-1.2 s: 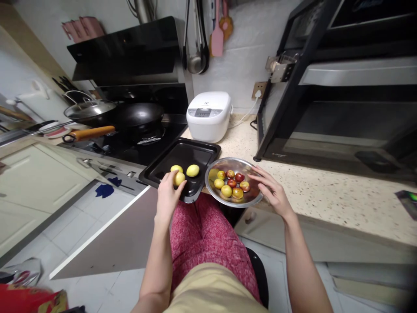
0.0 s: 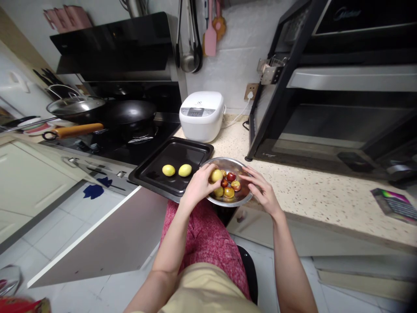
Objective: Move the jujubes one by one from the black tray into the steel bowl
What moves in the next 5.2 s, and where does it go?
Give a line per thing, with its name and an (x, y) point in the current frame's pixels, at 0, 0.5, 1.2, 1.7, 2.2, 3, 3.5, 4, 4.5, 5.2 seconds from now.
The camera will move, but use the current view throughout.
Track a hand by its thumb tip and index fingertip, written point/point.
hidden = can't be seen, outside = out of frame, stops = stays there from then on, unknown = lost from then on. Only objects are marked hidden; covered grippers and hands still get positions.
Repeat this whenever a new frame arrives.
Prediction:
large yellow fruit: (185, 170) (185, 170) (188, 169) (199, 166) (235, 184) (230, 174) (232, 176) (232, 177) (228, 178) (228, 176)
large yellow fruit: (168, 170) (168, 170) (168, 170) (168, 170) (168, 170) (168, 170) (170, 170) (171, 169) (174, 168) (213, 179)
left hand: (220, 179)/(222, 172) (223, 181)/(223, 170) (187, 176)/(191, 164) (202, 172)/(201, 161) (234, 192)/(235, 176) (225, 196)/(229, 180) (175, 172)/(173, 161) (173, 173)/(173, 163) (178, 172)/(177, 164) (215, 186)/(219, 174)
right hand: (248, 185)/(240, 177) (247, 185)/(240, 176) (248, 185)/(240, 176) (248, 184)/(240, 175) (229, 187)/(233, 173) (231, 178)/(229, 161) (232, 181)/(229, 165) (234, 184)/(231, 169) (218, 180)/(214, 168) (221, 177)/(215, 167)

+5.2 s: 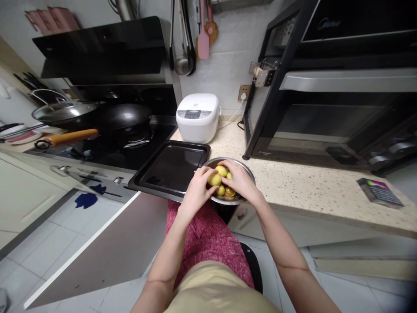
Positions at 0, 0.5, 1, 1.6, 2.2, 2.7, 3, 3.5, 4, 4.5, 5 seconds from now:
large yellow fruit: (215, 179) (219, 180) (223, 181) (223, 182) (221, 182) (223, 182) stops
left hand: (216, 186)/(220, 175) (220, 188)/(223, 174) (224, 188)/(225, 177) (222, 187)/(221, 180) (219, 187)/(220, 179) (222, 186)/(222, 179) (228, 186)/(227, 177) (227, 189)/(226, 176) (229, 191)/(229, 174) (216, 184)/(228, 176) (218, 174)/(227, 168)
right hand: (222, 177)/(216, 168) (228, 181)/(221, 166) (233, 184)/(227, 167) (235, 184)/(231, 169) (237, 184)/(233, 169) (234, 182)/(229, 171) (236, 181)/(232, 170) (236, 181)/(232, 167) (236, 185)/(231, 168) (229, 187)/(225, 175) (228, 185)/(227, 174)

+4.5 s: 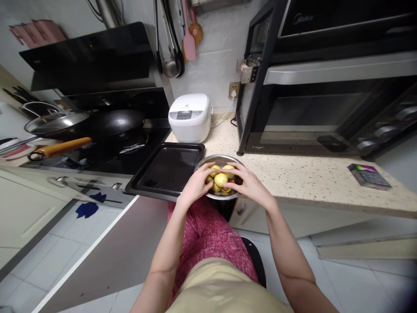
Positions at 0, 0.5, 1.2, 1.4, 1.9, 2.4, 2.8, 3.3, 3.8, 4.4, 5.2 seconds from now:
steel bowl: (221, 177) (221, 177) (221, 177) (221, 177) (221, 177) (221, 177) (221, 177) (216, 176) (185, 167) (176, 164) (177, 159)
large yellow fruit: (215, 170) (216, 167) (216, 166) (216, 166) (216, 166) (216, 166) (216, 166) (212, 166) (181, 160) (171, 173) (168, 178)
large yellow fruit: (228, 171) (228, 171) (228, 173) (228, 172) (228, 172) (228, 172) (228, 172) (226, 170) (191, 157) (178, 166) (176, 163)
large yellow fruit: (221, 180) (221, 180) (217, 176) (217, 176) (216, 177) (216, 177) (216, 177) (215, 175) (178, 173) (181, 176) (184, 171)
yellow-orange jujube: (226, 187) (226, 187) (226, 187) (226, 187) (226, 187) (226, 187) (226, 187) (224, 184) (197, 170) (189, 163) (188, 157)
yellow-green jujube: (216, 187) (216, 187) (216, 187) (216, 187) (216, 187) (216, 187) (216, 187) (214, 185) (191, 175) (188, 170) (191, 165)
left hand: (211, 182)/(222, 173) (212, 172)/(220, 165) (215, 182)/(220, 167) (215, 182)/(219, 167) (194, 185)/(195, 174) (186, 197)/(189, 188) (185, 201)/(188, 190) (197, 214)/(187, 184) (188, 199)/(171, 175) (179, 195)/(171, 175) (182, 196)/(180, 177)
right hand: (224, 183)/(220, 172) (222, 182)/(221, 171) (226, 180)/(223, 162) (227, 180)/(225, 163) (251, 179)/(250, 171) (254, 192)/(252, 185) (237, 185)/(238, 183) (234, 183)/(231, 182) (205, 163)/(202, 163) (193, 152)/(191, 155) (190, 143)/(191, 144)

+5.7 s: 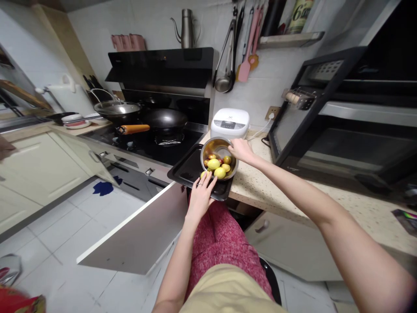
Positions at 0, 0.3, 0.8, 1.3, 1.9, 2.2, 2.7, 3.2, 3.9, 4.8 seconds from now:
steel bowl: (219, 159) (219, 158) (221, 155) (232, 148) (259, 187) (259, 191) (253, 188) stops
large yellow fruit: (214, 164) (215, 163) (195, 161) stops
large yellow fruit: (220, 173) (218, 172) (216, 179) stops
yellow-orange jujube: (227, 160) (227, 159) (225, 166) (224, 170) (224, 170) (224, 170) (224, 170) (224, 171) (258, 184) (263, 192)
yellow-green jujube: (225, 168) (226, 166) (211, 171) stops
left hand: (214, 195)/(217, 177) (214, 195)/(218, 177) (214, 196)/(219, 178) (215, 196)/(219, 178) (218, 193)/(219, 181) (217, 189)/(220, 179) (243, 204)/(247, 187) (245, 207)/(249, 189) (243, 207)/(247, 190) (242, 208)/(247, 191)
right hand: (232, 147)/(230, 147) (232, 145)/(230, 145) (231, 143)/(229, 141) (245, 139)/(242, 136) (279, 181)/(275, 177) (278, 186)/(275, 183) (272, 177)/(271, 172) (228, 170)/(221, 167) (255, 188)/(250, 184) (275, 187)/(268, 184)

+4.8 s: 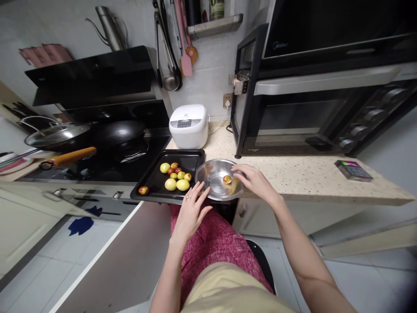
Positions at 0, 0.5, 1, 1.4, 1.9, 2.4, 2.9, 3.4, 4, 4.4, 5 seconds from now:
red-yellow mottled jujube: (143, 190) (145, 190) (146, 184) (163, 170) (220, 174) (225, 175) stops
red-yellow mottled jujube: (174, 166) (174, 166) (174, 166) (174, 166) (174, 166) (174, 166) (174, 166) (176, 166) (180, 158) (217, 176) (221, 182)
left hand: (210, 206)/(211, 188) (148, 188)/(147, 184) (148, 189)/(147, 183) (168, 174)/(163, 169) (220, 179)/(223, 173) (221, 178)/(226, 173) (195, 173)/(198, 165) (176, 166)/(181, 166) (181, 163)/(184, 159) (219, 181)/(220, 177) (220, 188)/(226, 179)
right hand: (236, 175)/(231, 173) (245, 175)/(236, 169) stops

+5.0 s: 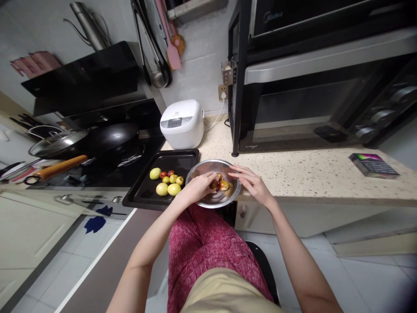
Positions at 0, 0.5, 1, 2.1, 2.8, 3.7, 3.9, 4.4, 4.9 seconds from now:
yellow-green spotted jujube: (179, 181) (179, 181) (179, 181) (179, 181) hidden (222, 171) (215, 173) (209, 172) (209, 176)
left hand: (214, 191)/(220, 181) (209, 186)/(214, 177) (171, 192)/(168, 181) (165, 215)/(163, 198) (168, 215)/(167, 199) (205, 218)/(206, 196) stops
right hand: (239, 179)/(228, 174) (239, 178)/(229, 174) (239, 179)/(229, 174) (184, 182)/(176, 177) (170, 188)/(174, 181) (225, 175)/(218, 173) (219, 176)/(212, 173) (211, 174)/(205, 173) (216, 178)/(207, 175)

